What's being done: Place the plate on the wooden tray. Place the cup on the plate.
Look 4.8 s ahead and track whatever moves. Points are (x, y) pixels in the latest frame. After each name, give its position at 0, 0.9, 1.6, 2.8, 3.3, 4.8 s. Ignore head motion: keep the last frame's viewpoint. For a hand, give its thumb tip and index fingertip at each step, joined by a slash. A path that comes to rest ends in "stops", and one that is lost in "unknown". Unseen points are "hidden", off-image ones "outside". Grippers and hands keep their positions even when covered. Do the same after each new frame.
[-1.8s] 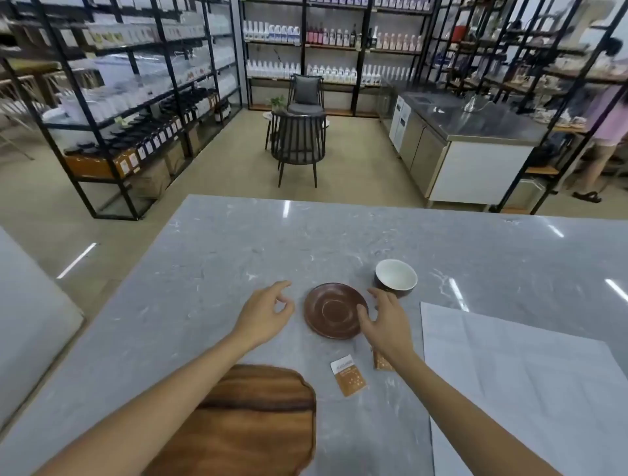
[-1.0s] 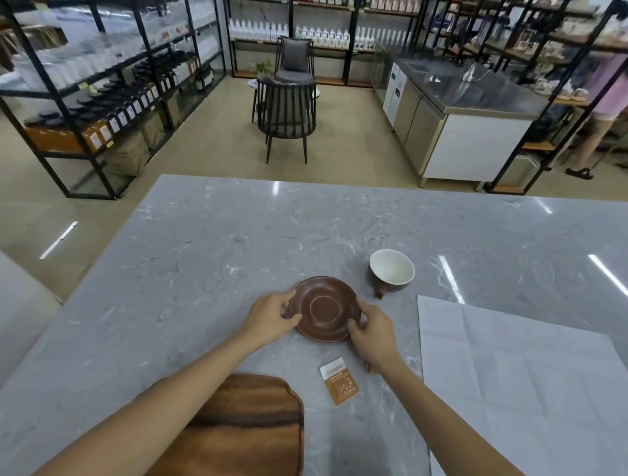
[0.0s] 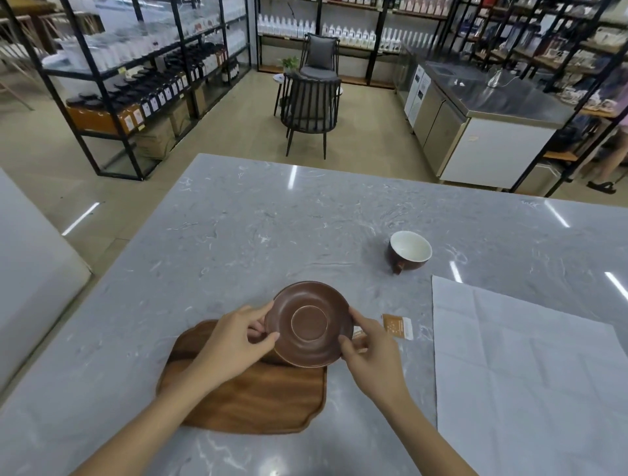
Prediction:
brown saucer plate: (309, 323) (262, 369) stops
brown cup with white interior: (409, 251) (409, 251) (409, 251) (409, 251) (411, 249) (394, 247)
left hand: (278, 334)/(272, 293) (223, 383)/(216, 350) (223, 382)/(217, 347) (340, 253)/(344, 247) (393, 243)/(392, 224) (381, 253)/(386, 226)
right hand: (342, 336)/(346, 304) (292, 389)/(302, 356) (292, 386)/(303, 353) (409, 287)/(405, 282) (409, 263)/(395, 268) (382, 268)/(368, 273)

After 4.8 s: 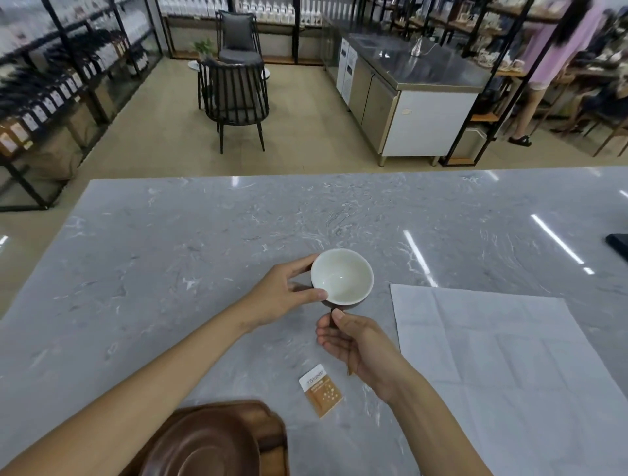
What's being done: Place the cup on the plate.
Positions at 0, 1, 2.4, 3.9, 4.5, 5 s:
brown cup with white interior: (341, 279) (198, 442) outside stops
left hand: (328, 292)/(328, 254) outside/(184, 393) outside/(162, 449) outside/(150, 466) outside/(134, 453) outside
right hand: (331, 311)/(315, 323) outside outside outside/(202, 468) outside outside

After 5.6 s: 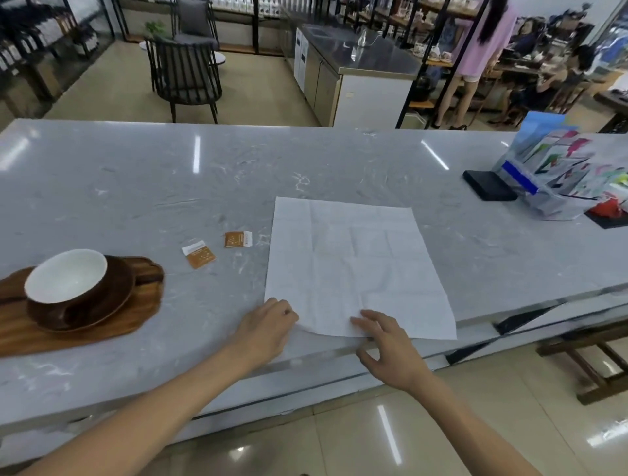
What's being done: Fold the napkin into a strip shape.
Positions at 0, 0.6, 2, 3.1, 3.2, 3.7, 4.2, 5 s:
white napkin: (353, 262) (346, 254) (372, 167) (345, 225) (345, 225) (347, 247) (347, 254) (348, 254)
left hand: (283, 324)/(294, 314) (251, 284)/(263, 285) (228, 51)/(223, 43) (275, 160)/(279, 156) (271, 174)/(274, 169) (263, 248)/(269, 240) (261, 281)/(269, 278) (259, 287)/(267, 284)
right hand: (361, 353)/(355, 321) (441, 299)/(438, 297) (586, 97)/(580, 95) (430, 172)/(429, 174) (433, 182)/(431, 184) (436, 244)/(433, 237) (438, 280)/(433, 274) (442, 292)/(438, 284)

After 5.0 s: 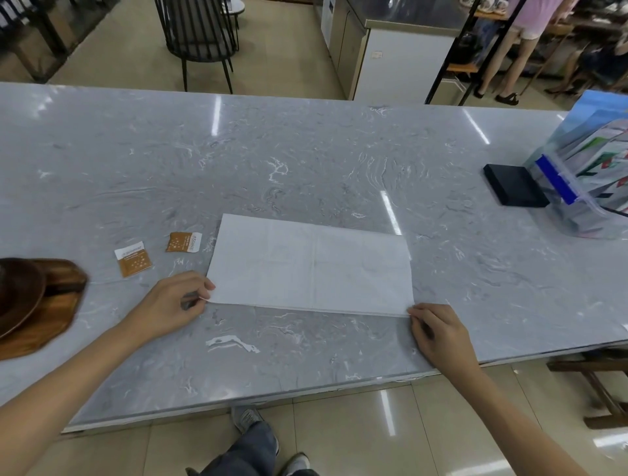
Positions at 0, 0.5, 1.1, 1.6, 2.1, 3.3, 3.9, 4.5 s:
white napkin: (313, 267) (313, 267) (313, 268) (315, 269) (311, 269) (311, 287) (326, 330) (345, 352)
left hand: (196, 303)/(203, 303) (202, 307)/(208, 304) (289, 243)/(287, 219) (254, 237)/(249, 212) (257, 238)/(250, 214) (211, 328)/(230, 313) (233, 398)/(246, 384) (269, 354)/(274, 352)
right hand: (420, 326)/(415, 316) (418, 325)/(414, 315) (303, 247)/(307, 228) (391, 245)/(398, 228) (400, 281)/(412, 261) (273, 403)/(282, 364) (379, 411)/(366, 400) (428, 374)/(433, 350)

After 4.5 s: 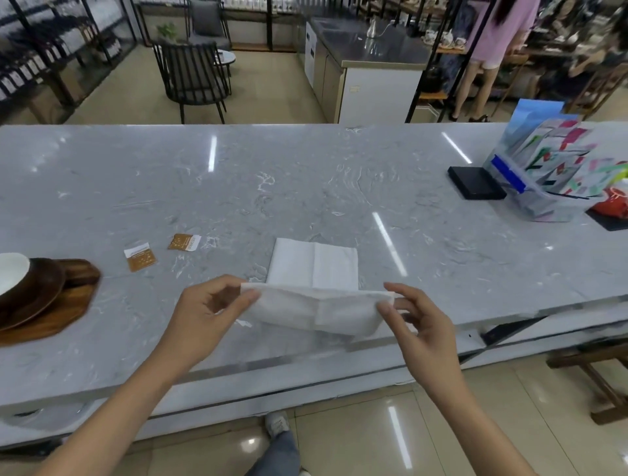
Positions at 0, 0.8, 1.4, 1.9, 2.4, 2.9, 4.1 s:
white napkin: (315, 292) (313, 285) (313, 282) (315, 282) (314, 282) (313, 307) (295, 285)
left hand: (254, 295)/(258, 294) (280, 240)/(278, 245) (292, 252)/(291, 239) (308, 269)/(303, 247) (289, 295)/(283, 271) (314, 399)/(330, 351) (255, 254)/(258, 250)
right hand: (384, 306)/(386, 287) (358, 248)/(362, 242) (352, 258)/(358, 249) (335, 270)/(347, 251) (335, 312)/(343, 286) (360, 363)/(347, 327) (337, 250)/(334, 245)

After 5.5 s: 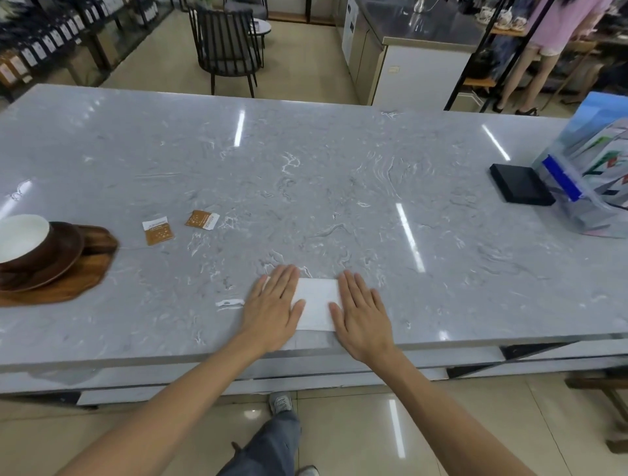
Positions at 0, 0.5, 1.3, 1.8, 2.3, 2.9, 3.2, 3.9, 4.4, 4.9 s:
white napkin: (314, 303) (319, 300) (336, 316) (338, 312) (341, 300) (343, 300) (343, 297) (340, 301) (341, 302) (342, 308)
left hand: (301, 298)/(293, 268) (295, 331)/(285, 303) (301, 345)/(309, 332) (308, 338)/(311, 328) (318, 285)/(310, 299) (324, 292)/(322, 282) (324, 293)/(323, 275) (335, 296)/(339, 268) (336, 298)/(339, 268) (332, 348)/(336, 300)
right hand: (336, 302)/(345, 274) (354, 270)/(357, 244) (348, 360)/(344, 342) (357, 334)/(342, 325) (370, 309)/(359, 324) (370, 298)/(365, 305) (369, 288)/(377, 277) (349, 300)/(360, 275) (347, 302)/(361, 276) (339, 355)/(351, 311)

